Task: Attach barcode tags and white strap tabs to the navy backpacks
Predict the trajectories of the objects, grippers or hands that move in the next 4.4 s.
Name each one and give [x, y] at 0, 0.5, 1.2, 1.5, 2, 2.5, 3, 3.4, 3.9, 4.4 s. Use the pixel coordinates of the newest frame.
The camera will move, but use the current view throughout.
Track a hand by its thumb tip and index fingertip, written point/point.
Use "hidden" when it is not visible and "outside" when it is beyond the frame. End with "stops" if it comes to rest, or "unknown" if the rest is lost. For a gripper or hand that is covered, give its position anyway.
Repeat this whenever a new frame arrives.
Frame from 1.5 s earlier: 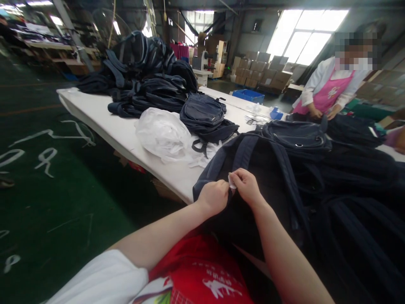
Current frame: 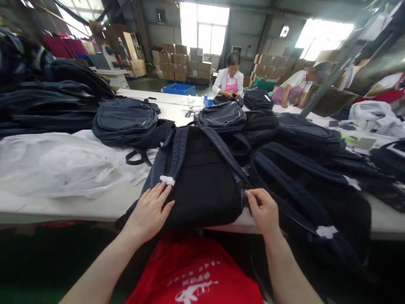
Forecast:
navy backpack: [196, 179] [195, 179] [198, 183] [187, 221] [213, 221] [206, 170] [216, 147] [211, 147] [209, 145] [208, 124]
left hand: [173, 202]/[172, 187] [228, 210]/[226, 193] [266, 170]/[272, 178] [211, 153]/[230, 148] [214, 109]/[232, 119] [203, 84]/[211, 90] [198, 95]/[206, 96] [190, 102]/[198, 102] [189, 106]/[195, 107] [210, 113]/[215, 120]
right hand: [247, 198]/[245, 198] [263, 193]/[258, 190] [255, 220]/[264, 179] [247, 240]/[236, 222] [221, 174]/[217, 171] [234, 138]/[237, 150] [237, 144]/[237, 155] [230, 158]/[231, 169] [225, 168]/[224, 170] [237, 131]/[229, 135]

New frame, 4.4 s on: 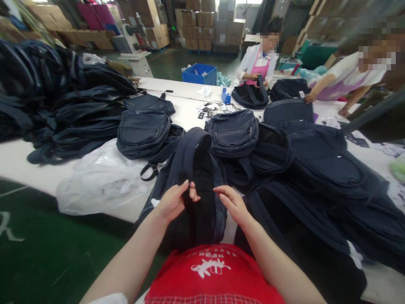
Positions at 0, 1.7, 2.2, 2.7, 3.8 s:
navy backpack: [190, 190] [215, 180] [245, 190] [205, 198] [197, 205]
right hand: [219, 197]/[213, 193] [232, 222]/[229, 218] [253, 239]/[249, 235] [258, 232]/[251, 237] [229, 261]/[227, 263]

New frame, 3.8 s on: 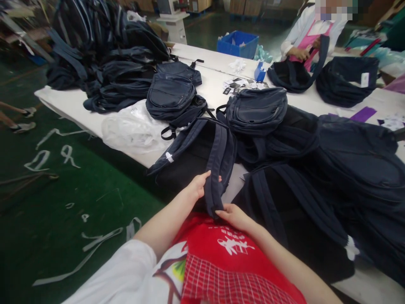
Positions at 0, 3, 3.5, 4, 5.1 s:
navy backpack: [199, 165] [188, 155] [197, 157] stops
white strap tab: hidden [217, 164] [205, 168] [196, 172] [196, 170]
right hand: [215, 213]/[213, 216] [213, 163]/[218, 169] [203, 179]/[204, 184] unknown

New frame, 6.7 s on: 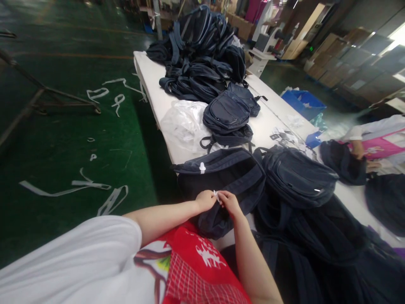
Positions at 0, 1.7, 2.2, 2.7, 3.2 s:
left hand: [218, 197]/[218, 203] [217, 192]/[217, 199] [223, 201]/[220, 205] [203, 173]/[203, 159] [199, 186]/[204, 175]
right hand: [218, 193]/[216, 193] [228, 203]/[225, 211] [214, 217]/[213, 221] [246, 212]/[252, 210] [255, 172]/[261, 171]

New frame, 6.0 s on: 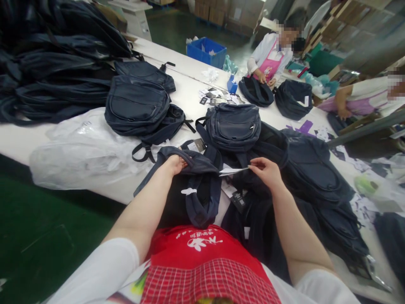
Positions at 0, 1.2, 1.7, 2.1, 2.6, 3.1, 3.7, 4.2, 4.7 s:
navy backpack: [187, 186] [177, 185] [176, 187] [174, 189] [177, 186] stops
black and white barcode tag set: [233, 171] [207, 166] [201, 173] [199, 174] [200, 168] [203, 158] [202, 156] [196, 153] [203, 153]
black and white hang tag: hidden hidden [181, 147] [186, 148] [175, 171] stops
left hand: [182, 149]/[190, 154] [196, 157]/[197, 156] [196, 159]/[196, 159] [197, 158]/[197, 159] [196, 156]/[196, 158] [193, 153]/[197, 159] [195, 161]/[198, 154] [193, 161]/[195, 156] [191, 155]/[194, 152]
right hand: [250, 166]/[251, 163] [216, 157]/[216, 165] [204, 163]/[203, 165] [217, 157]/[216, 157] [209, 173]/[209, 155] [204, 150]/[205, 150] [202, 147]/[205, 147] [203, 140]/[203, 142] [214, 146]/[216, 149]

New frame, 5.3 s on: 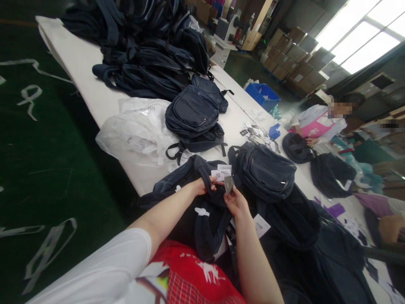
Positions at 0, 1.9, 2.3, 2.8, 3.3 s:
left hand: [219, 177]/[221, 180] [221, 193]/[218, 191] [221, 192]/[218, 191] [223, 178]/[221, 181] [218, 184]/[218, 183]

